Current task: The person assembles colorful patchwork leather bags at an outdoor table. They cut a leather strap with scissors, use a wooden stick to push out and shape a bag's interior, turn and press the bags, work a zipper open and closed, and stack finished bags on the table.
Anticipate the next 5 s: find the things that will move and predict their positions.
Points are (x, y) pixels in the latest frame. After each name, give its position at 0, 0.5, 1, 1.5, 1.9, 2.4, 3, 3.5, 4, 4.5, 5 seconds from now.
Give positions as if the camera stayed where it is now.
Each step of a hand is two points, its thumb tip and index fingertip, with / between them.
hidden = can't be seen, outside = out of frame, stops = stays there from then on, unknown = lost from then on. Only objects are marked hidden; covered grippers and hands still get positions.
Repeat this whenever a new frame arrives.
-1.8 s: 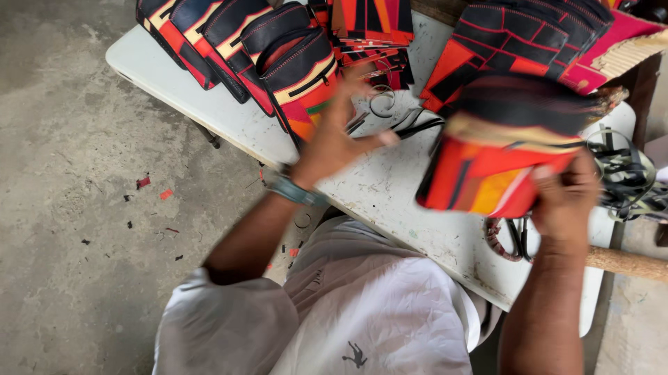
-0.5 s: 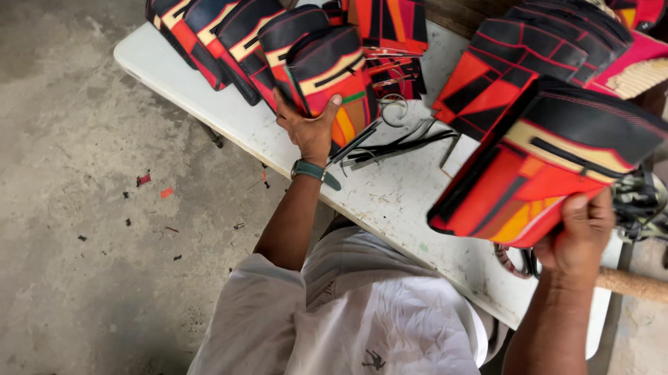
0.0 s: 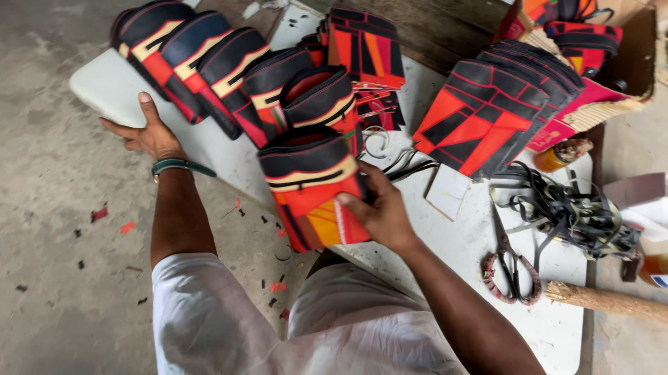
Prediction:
orange zip bag with brown and yellow patches: (313, 190) (308, 155) (330, 146) (164, 97) (178, 107) (137, 76) (137, 76) (137, 76) (137, 76) (137, 76) hidden
patchwork zip bag with green stripe: (322, 104) (322, 104) (322, 104) (364, 116) (368, 116) (394, 93) (238, 103) (198, 124) (201, 123) (304, 110) (304, 110)
patchwork zip bag with white stripe and yellow triangle: (273, 92) (279, 74) (308, 93) stops
black and crimson zip bag: (236, 81) (240, 68) (250, 55) stops
navy-topped patchwork zip bag: (196, 65) (211, 38) stops
black and red zip bag: (157, 50) (170, 29) (175, 34) (175, 34) (175, 34) (175, 34) (175, 34) (175, 34) (175, 34) (175, 34) hidden
black and orange patchwork bag shells: (480, 117) (480, 117) (480, 117) (480, 117) (480, 117) (480, 117) (480, 117) (480, 117) (480, 117) (480, 117) (473, 128)
left hand: (138, 83)/(84, 115) (197, 38)/(150, 41) (223, 110)/(196, 96) (169, 102)/(102, 93) (188, 100)/(117, 112) (240, 134)/(191, 126) (249, 135)/(199, 104) (198, 127)/(135, 119) (234, 139)/(179, 115) (493, 108)/(499, 69) (531, 106)/(555, 65)
right hand: (343, 197)/(354, 163) (331, 150)/(352, 128) (349, 148)/(363, 127) (377, 156)/(391, 129) (327, 173)/(364, 123) (402, 137)/(421, 109) (300, 199)/(295, 154) (298, 217)/(304, 149) (322, 202)/(341, 140) (498, 143)/(550, 108) (571, 134)/(590, 115)

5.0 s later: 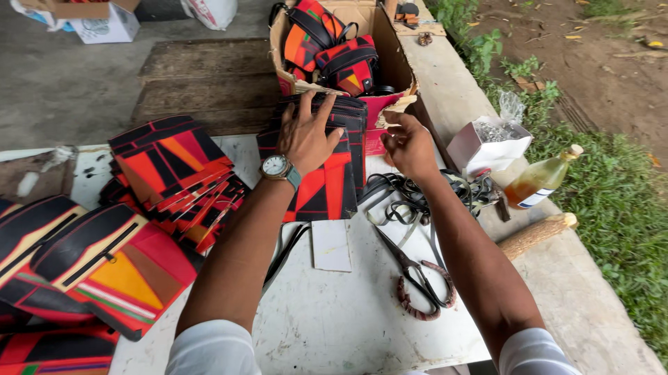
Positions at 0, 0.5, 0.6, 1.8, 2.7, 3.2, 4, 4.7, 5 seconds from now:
black and orange patchwork bag shells: (311, 175) (310, 173) (308, 171) (329, 220) (278, 43) (341, 27) (304, 52) stops
orange bag shells with black stripes: hidden hidden hidden (376, 211) (344, 204) (352, 216) (410, 65) (404, 80) (404, 80)
left hand: (339, 133)/(331, 94) (333, 146)/(331, 101) (328, 150)/(322, 106) (324, 184)/(319, 170) (230, 11)/(209, 4) outside/(260, 5) (257, 69)/(252, 77) (301, 135)/(292, 101) (305, 142)/(293, 113)
right hand: (384, 137)/(386, 115) (374, 130)/(372, 107) (374, 134)/(374, 109) (380, 181)/(370, 174) (386, 197)/(387, 158) (393, 213)/(403, 169) (450, 72)/(448, 67) (456, 122)/(452, 120) (392, 144)/(391, 135)

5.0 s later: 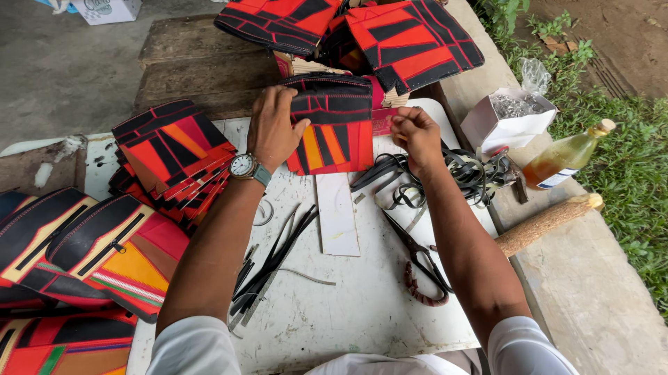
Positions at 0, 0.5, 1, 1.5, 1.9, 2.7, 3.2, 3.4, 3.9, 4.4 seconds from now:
orange bag shells with yellow and black stripes: (329, 123) (321, 158) (207, 143) (281, 126) (316, 120) (318, 137) stops
crimson and black bag with tan patch: hidden (329, 126) (346, 128) (425, 128) (520, 134) (436, 195) (421, 265) (413, 273) (394, 281) (408, 299)
left hand: (307, 124)/(292, 93) (291, 157)/(291, 147) (146, 148)/(125, 146) (245, 113)/(237, 97) (294, 100)/(292, 82) (384, 191)/(375, 148) (431, 252)/(438, 216) (405, 254)/(399, 236) (406, 284)/(411, 258) (391, 261)/(402, 243)
right hand: (400, 121)/(400, 111) (361, 148)/(356, 129) (357, 155)/(360, 137) (433, 160)/(449, 131) (514, 166)/(531, 136) (459, 230)/(463, 205) (429, 271)/(431, 250) (421, 273)/(423, 255) (397, 295)/(406, 271) (409, 264)/(397, 217)

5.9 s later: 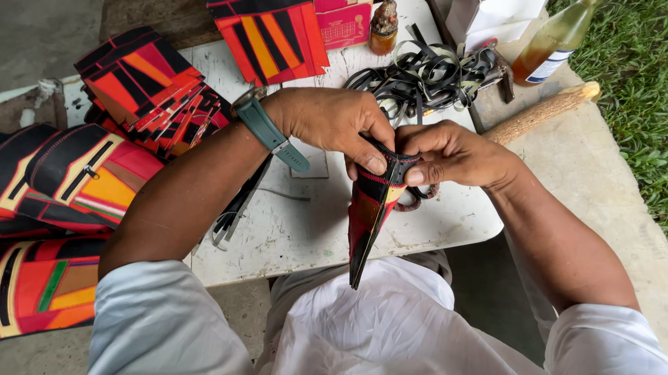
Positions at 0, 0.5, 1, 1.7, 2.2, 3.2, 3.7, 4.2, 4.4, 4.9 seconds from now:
crimson and black bag with tan patch: (374, 203) (376, 191) (373, 198) (375, 201) (381, 201) (387, 203) (380, 197) (429, 127) (451, 147) (400, 135)
scissors with wrapped handles: (412, 190) (412, 190) (412, 190) (412, 190) (412, 190) (412, 190) (412, 190) (412, 190) (412, 190) (390, 181)
left hand: (381, 167)/(385, 170) (376, 149)/(385, 142) (375, 161)/(382, 158) (375, 172)/(378, 167) (384, 172)/(388, 166) (399, 151)/(385, 146) (378, 153)/(377, 142) (363, 163)/(368, 149) (400, 203)/(408, 181) (351, 180)/(350, 164)
right hand: (411, 179)/(398, 173) (406, 169)/(400, 114) (402, 188)/(392, 164) (407, 190)/(396, 184) (413, 190)/(397, 182) (417, 172)/(413, 155) (407, 171)/(391, 142) (421, 209)/(453, 130) (430, 211)/(471, 141) (394, 202)/(392, 186)

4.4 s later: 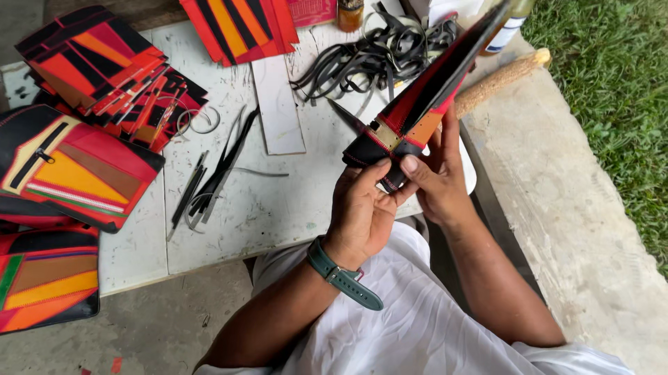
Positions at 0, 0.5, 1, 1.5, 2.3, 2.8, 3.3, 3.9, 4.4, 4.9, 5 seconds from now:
crimson and black bag with tan patch: (423, 102) (374, 89) (367, 90) (387, 100) (377, 148) (373, 152) (372, 157) (370, 161) (363, 163) (355, 168) (354, 168)
scissors with wrapped handles: (360, 127) (367, 148) (333, 109) stops
wooden stick: (496, 83) (496, 83) (478, 98) (488, 69) (477, 80) stops
left hand: (378, 160)/(384, 139) (329, 137)/(327, 122) (310, 139)/(314, 126) (321, 149)/(325, 133) (367, 179)/(335, 134) (373, 173)/(356, 138) (372, 163)/(369, 154) (370, 151)/(363, 140) (364, 156)/(359, 154) (363, 132)/(351, 136) (358, 137)/(350, 139)
right hand: (407, 167)/(441, 100) (371, 175)/(368, 159) (453, 144)/(453, 97) (434, 119)/(478, 75) (378, 184)/(401, 128) (383, 181)/(375, 157) (373, 187)/(368, 164) (370, 193)/(384, 146) (378, 157)/(383, 130) (368, 162)/(376, 135) (370, 153)/(370, 129)

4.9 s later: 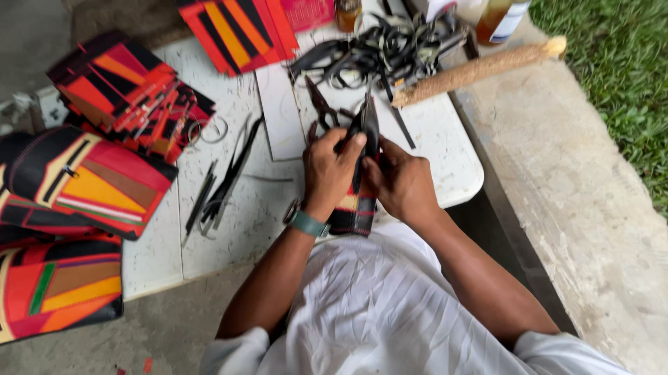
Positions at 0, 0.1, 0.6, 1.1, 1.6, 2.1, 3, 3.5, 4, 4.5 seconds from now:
crimson and black bag with tan patch: (357, 169) (355, 169) (362, 175) (360, 174) (358, 175) (358, 177) (304, 114) (319, 101) (338, 110) (403, 137)
left hand: (363, 133)/(352, 137) (357, 138)/(351, 140) (364, 128)/(360, 125) (359, 128)/(357, 113) (364, 126)/(371, 128) (366, 123)/(368, 121) (219, 82)/(222, 66) (253, 81)/(246, 78) (274, 101)/(267, 97) (332, 94)/(328, 81)
right hand: (370, 162)/(377, 135) (370, 153)/(371, 129) (381, 140)/(374, 138) (379, 143)/(384, 121) (376, 131)/(375, 114) (378, 131)/(386, 121) (394, 199)/(385, 188) (376, 161)/(378, 156) (373, 164)/(386, 122) (404, 124)/(387, 94)

